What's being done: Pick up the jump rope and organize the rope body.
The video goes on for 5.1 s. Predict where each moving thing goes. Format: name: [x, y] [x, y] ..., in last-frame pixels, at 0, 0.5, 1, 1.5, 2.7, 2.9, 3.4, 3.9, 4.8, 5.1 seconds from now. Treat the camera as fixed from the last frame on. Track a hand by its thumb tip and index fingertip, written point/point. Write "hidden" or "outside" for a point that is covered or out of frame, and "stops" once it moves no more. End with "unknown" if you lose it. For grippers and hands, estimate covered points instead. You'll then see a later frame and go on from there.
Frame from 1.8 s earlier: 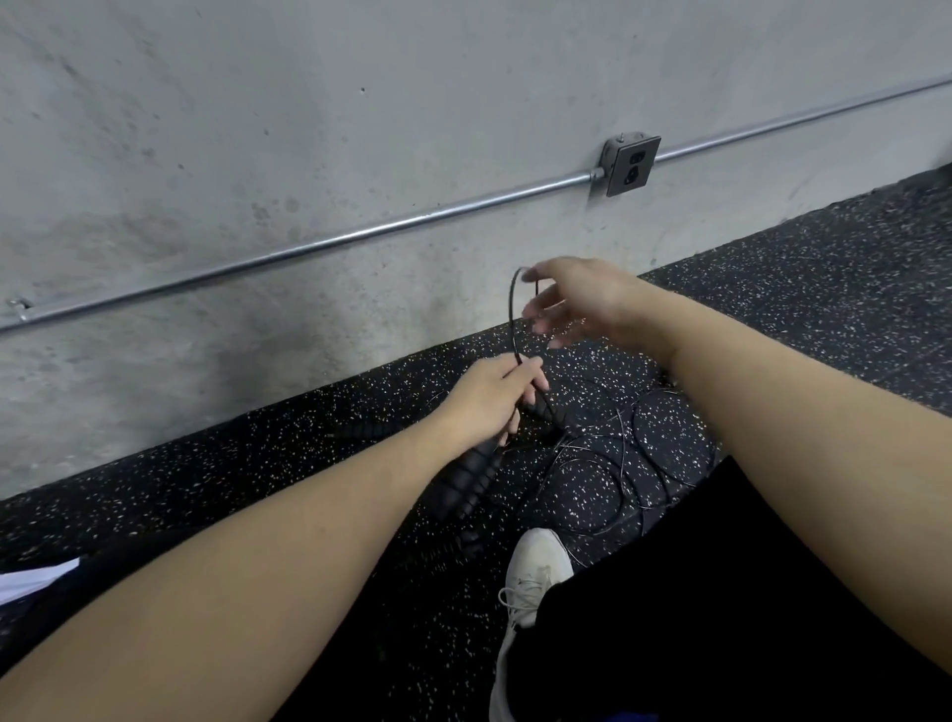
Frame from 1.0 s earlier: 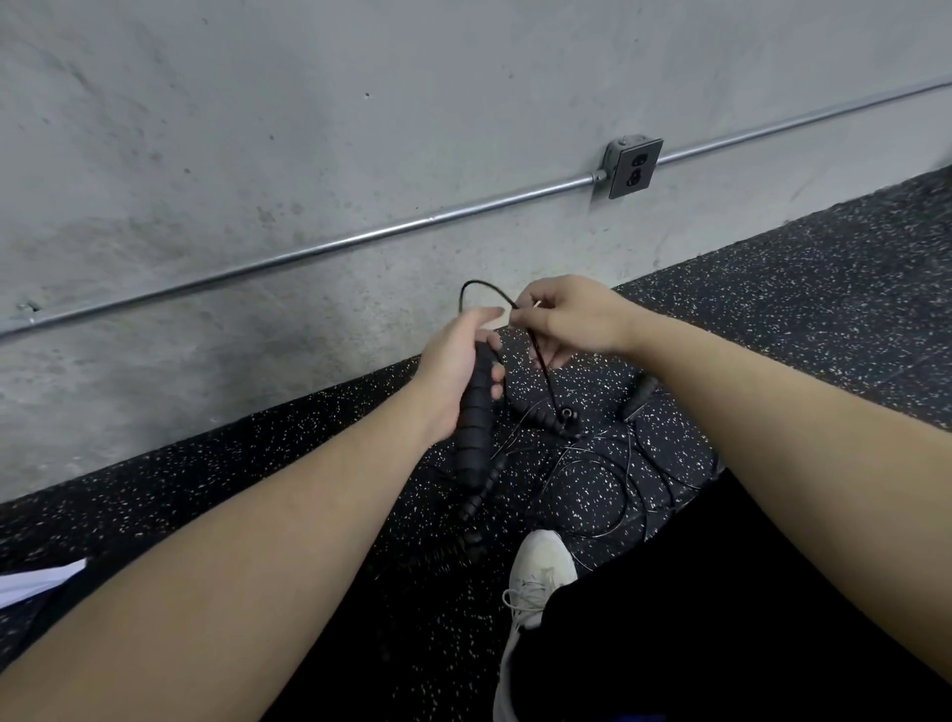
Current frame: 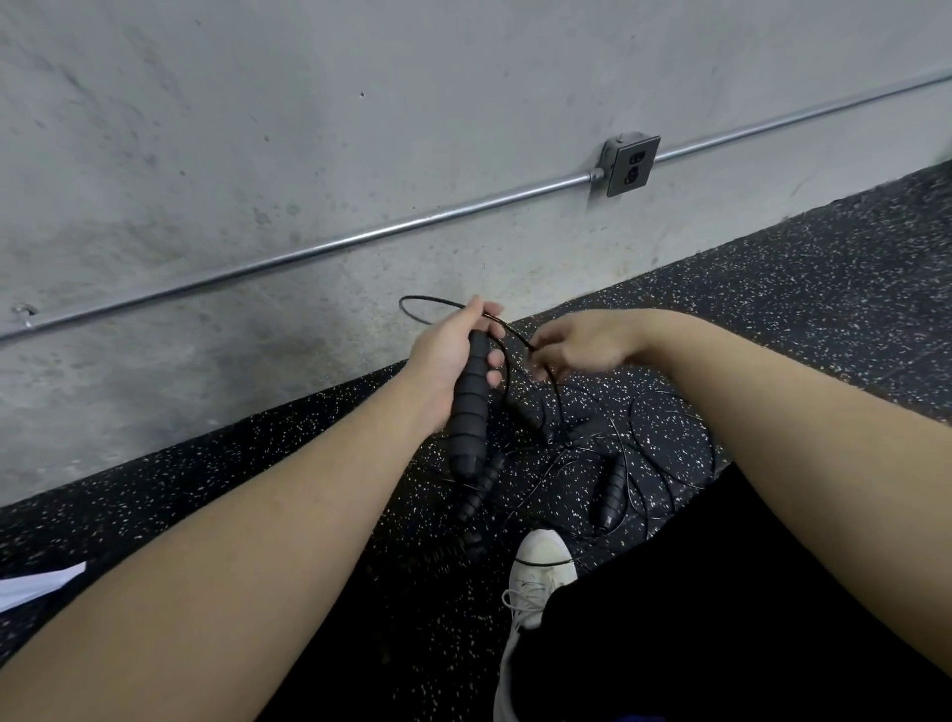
black jump rope with foam handles: [472, 405] [479, 465] [472, 423] [456, 413] [205, 376] [158, 403] [139, 389] [151, 344] [138, 383] [141, 391]
left hand: [486, 302]/[504, 315] [544, 383]/[547, 380] [514, 321]/[526, 354] [468, 292]/[481, 319] [77, 306]/[85, 291] [52, 346]/[20, 293] [30, 323]/[1, 292] [97, 304]/[184, 307] [130, 343]/[219, 360] [126, 355]/[210, 375]
right hand: [530, 360]/[528, 368] [527, 268]/[511, 282] [535, 374]/[505, 374] [474, 285]/[462, 300] [140, 311]/[169, 346] [61, 354]/[90, 379] [58, 383]/[70, 371] [104, 300]/[133, 320] [183, 223]/[207, 248] [184, 269]/[259, 327]

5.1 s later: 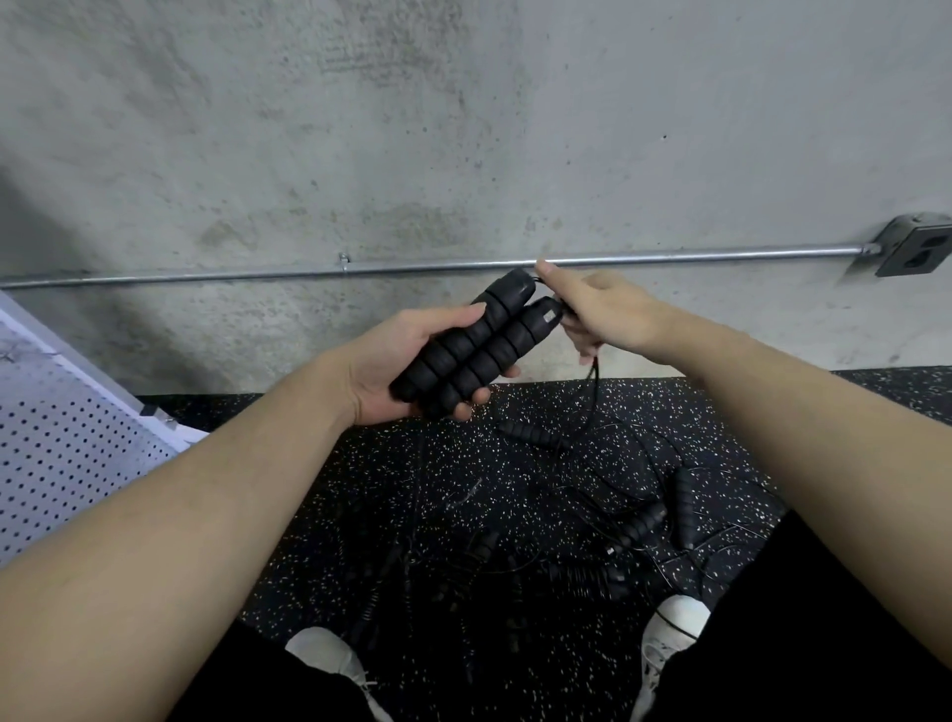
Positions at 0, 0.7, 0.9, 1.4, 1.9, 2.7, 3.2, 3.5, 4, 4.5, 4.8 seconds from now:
black jump rope with foam handles: [478, 345] [496, 335] [457, 284] [430, 284] [423, 273] [436, 268] [489, 314] [544, 377] [528, 417] [451, 317] [447, 289]
left hand: [489, 316]/[522, 348] [499, 338]/[509, 300] [468, 293]/[450, 245] [474, 290]/[461, 293] [459, 305]/[459, 295] [443, 305]/[475, 295] [477, 374]/[531, 362] [510, 438]/[535, 378] [511, 453]/[498, 397] [470, 352]/[456, 345] [472, 344]/[459, 315]
right hand: [536, 261]/[576, 321] [552, 250]/[569, 298] [567, 238]/[560, 273] [469, 334]/[477, 360] [470, 348]/[479, 371] [530, 335]/[554, 362] [545, 346]/[565, 360] [564, 358]/[576, 357] [487, 366]/[511, 367] [469, 320]/[476, 351] [469, 311]/[485, 319]

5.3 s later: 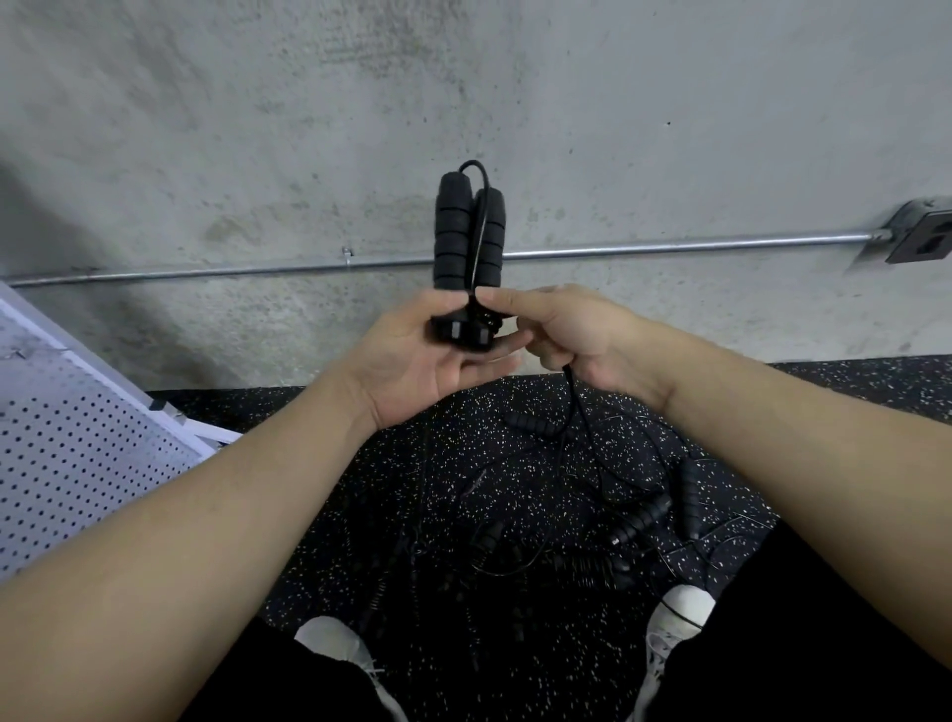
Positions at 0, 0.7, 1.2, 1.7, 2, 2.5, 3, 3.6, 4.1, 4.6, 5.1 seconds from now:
black jump rope with foam handles: [469, 263] [426, 245] [496, 291] [549, 413] [550, 422] [535, 389] [489, 328] [475, 274] [479, 283] [467, 280] [517, 408]
left hand: [480, 295]/[513, 298] [407, 258]/[447, 266] [460, 291]/[482, 318] [528, 383]/[524, 401] [540, 395]/[531, 361] [529, 344]/[523, 348] [475, 309]/[478, 316] [417, 285]/[458, 297] [440, 254]/[466, 290] [431, 266]/[432, 296] [514, 359]/[487, 365]
right hand: [477, 298]/[489, 323] [501, 299]/[481, 330] [510, 333]/[541, 356] [527, 380]/[543, 382] [516, 372]/[533, 368] [502, 331]/[521, 337] [508, 296]/[515, 309] [484, 299]/[492, 314] [475, 321]/[471, 324] [502, 336]/[529, 363] [501, 346]/[514, 351]

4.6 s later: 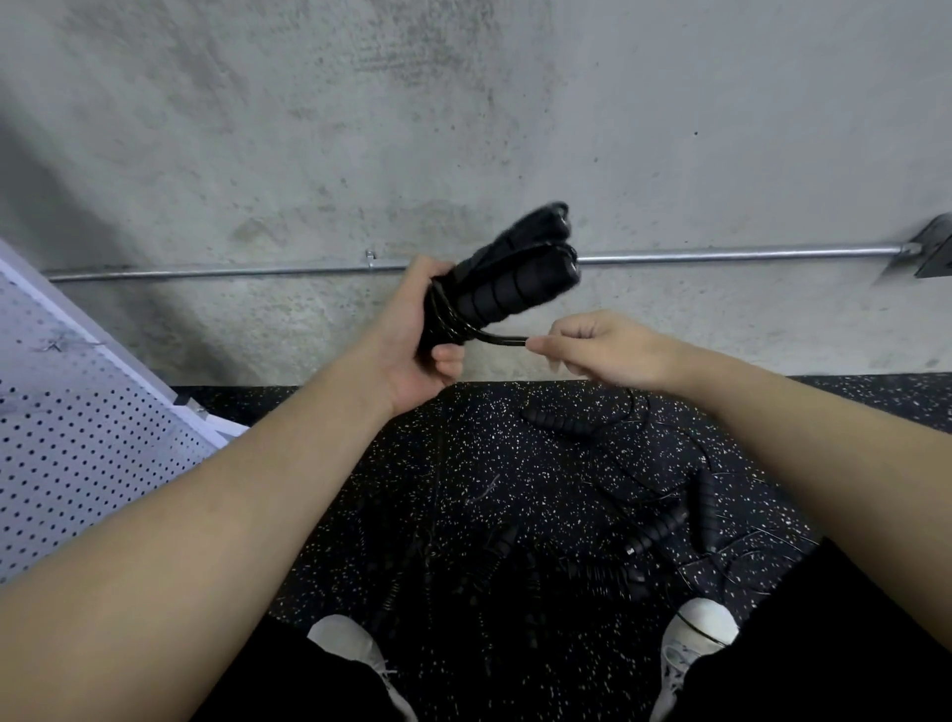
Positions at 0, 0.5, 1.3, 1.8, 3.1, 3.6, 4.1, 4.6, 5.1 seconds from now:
black jump rope with foam handles: [495, 286] [541, 414] [518, 314] [521, 295] [480, 276] [515, 312] [554, 429] [530, 383] [518, 373]
left hand: [461, 271]/[461, 301] [540, 365]/[512, 370] [497, 286]/[489, 306] [479, 281]/[521, 305] [460, 281]/[484, 297] [492, 306]/[511, 330] [545, 420]/[537, 387] [544, 397]/[529, 373] [532, 361]/[516, 342]
right hand: [528, 341]/[555, 369] [527, 352]/[539, 357] [517, 315]/[527, 344] [512, 299]/[510, 323] [540, 329]/[548, 373] [547, 351]/[551, 380] [544, 375]/[548, 388] [527, 354]/[531, 345] [527, 328]/[541, 370]

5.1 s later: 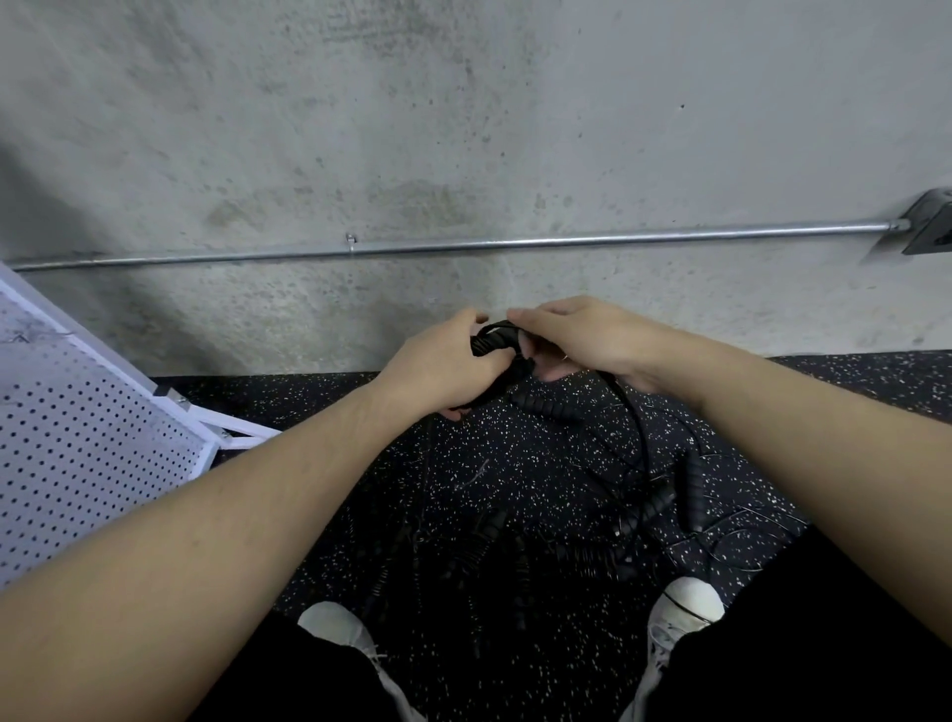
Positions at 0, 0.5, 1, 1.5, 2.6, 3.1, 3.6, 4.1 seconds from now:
black jump rope with foam handles: [498, 357] [496, 338] [508, 326] [492, 286] [535, 410] [514, 381] [502, 358] [502, 313]
left hand: [513, 345]/[497, 325] [504, 325]/[510, 333] [507, 296]/[526, 327] [485, 268]/[512, 296] [546, 417]/[556, 376] [534, 382]/[512, 376] [529, 334]/[496, 338] [506, 300]/[520, 310]
right hand: [507, 310]/[521, 353] [508, 304]/[512, 337] [508, 303]/[525, 353] [520, 289]/[542, 338] [530, 358]/[553, 360] [521, 333]/[541, 367] [516, 311]/[530, 352] [524, 291]/[544, 331]

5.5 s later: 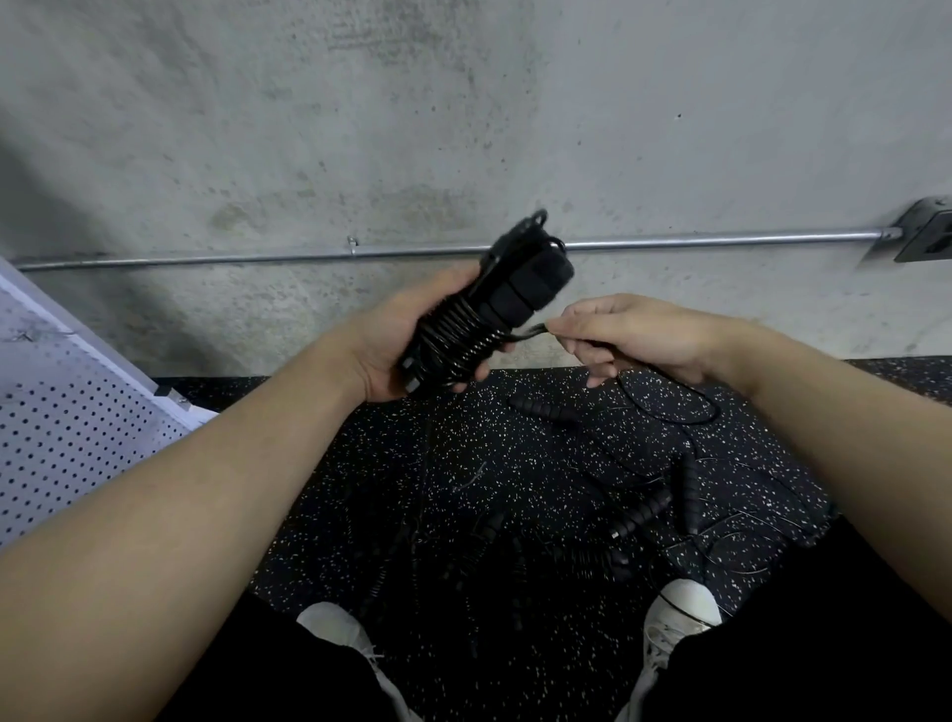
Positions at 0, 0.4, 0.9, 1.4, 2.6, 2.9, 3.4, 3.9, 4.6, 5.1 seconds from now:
black jump rope with foam handles: [482, 313] [522, 415] [504, 377] [492, 367] [458, 312] [472, 330] [529, 400] [518, 375] [511, 314] [514, 308]
left hand: [483, 271]/[519, 321] [554, 416]/[550, 393] [531, 369]/[513, 377] [530, 352]/[508, 358] [460, 273]/[497, 302] [481, 272]/[513, 336] [549, 429]/[556, 385] [535, 403]/[524, 362] [538, 329]/[529, 293] [535, 325]/[526, 271]
right hand: [546, 330]/[570, 352] [529, 363]/[539, 374] [520, 346]/[520, 338] [518, 324]/[536, 362] [545, 329]/[541, 364] [543, 335]/[577, 359] [536, 379]/[559, 381] [517, 337]/[530, 367] [516, 319]/[538, 291] [525, 305]/[555, 290]

